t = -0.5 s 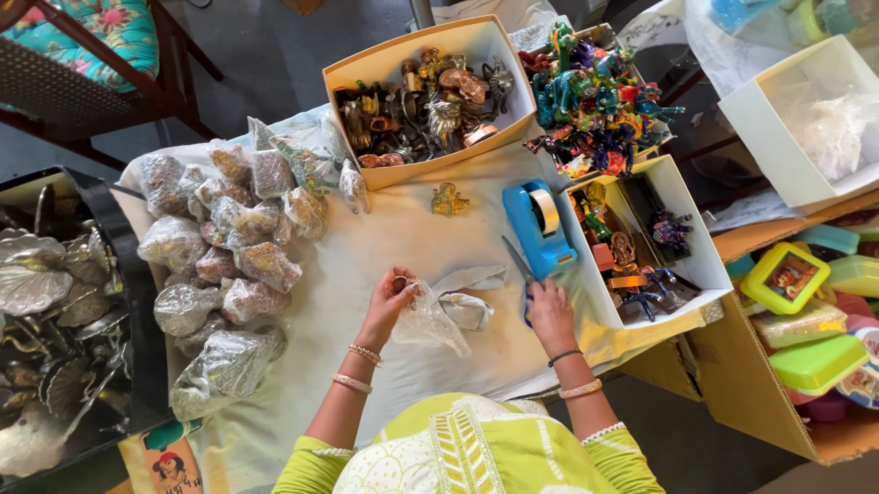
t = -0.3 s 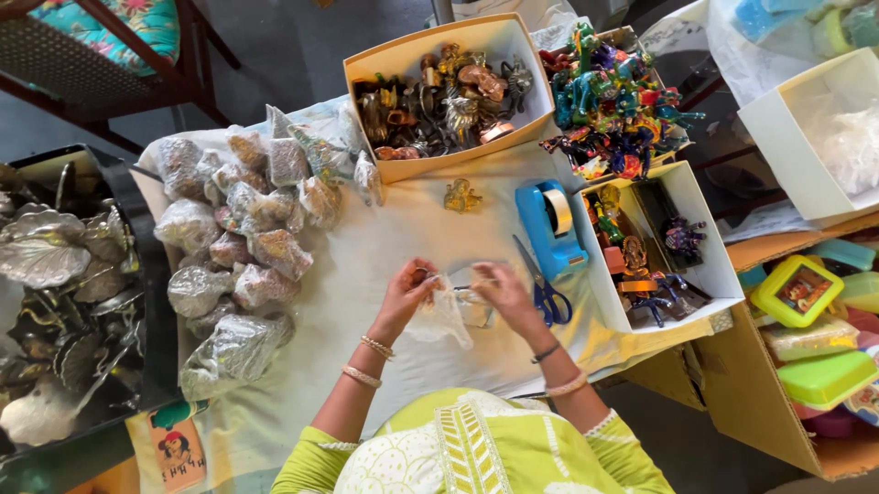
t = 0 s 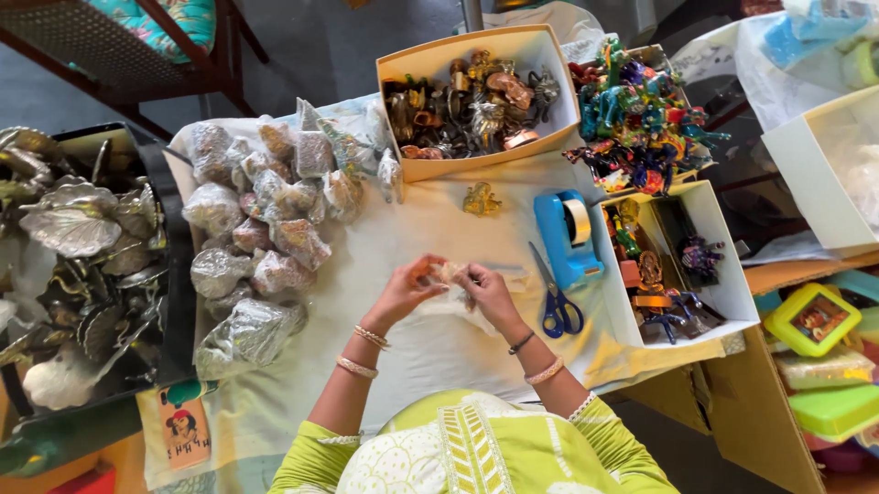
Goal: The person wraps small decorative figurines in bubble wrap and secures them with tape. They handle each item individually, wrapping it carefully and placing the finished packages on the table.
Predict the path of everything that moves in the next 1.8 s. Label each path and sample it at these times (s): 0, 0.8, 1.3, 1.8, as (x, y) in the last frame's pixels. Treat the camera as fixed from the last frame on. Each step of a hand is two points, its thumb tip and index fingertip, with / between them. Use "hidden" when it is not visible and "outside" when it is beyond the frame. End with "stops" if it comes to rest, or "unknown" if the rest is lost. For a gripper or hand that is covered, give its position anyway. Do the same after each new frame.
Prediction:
clear bubble wrap sheet: (448, 291) (426, 282) (401, 242) (412, 275)
left hand: (445, 287)/(444, 266) (380, 272)/(385, 268) (361, 245)/(361, 239) (399, 323)/(396, 320)
right hand: (457, 275)/(458, 284) (450, 246)/(450, 250) (434, 220)/(431, 217) (456, 284)/(444, 283)

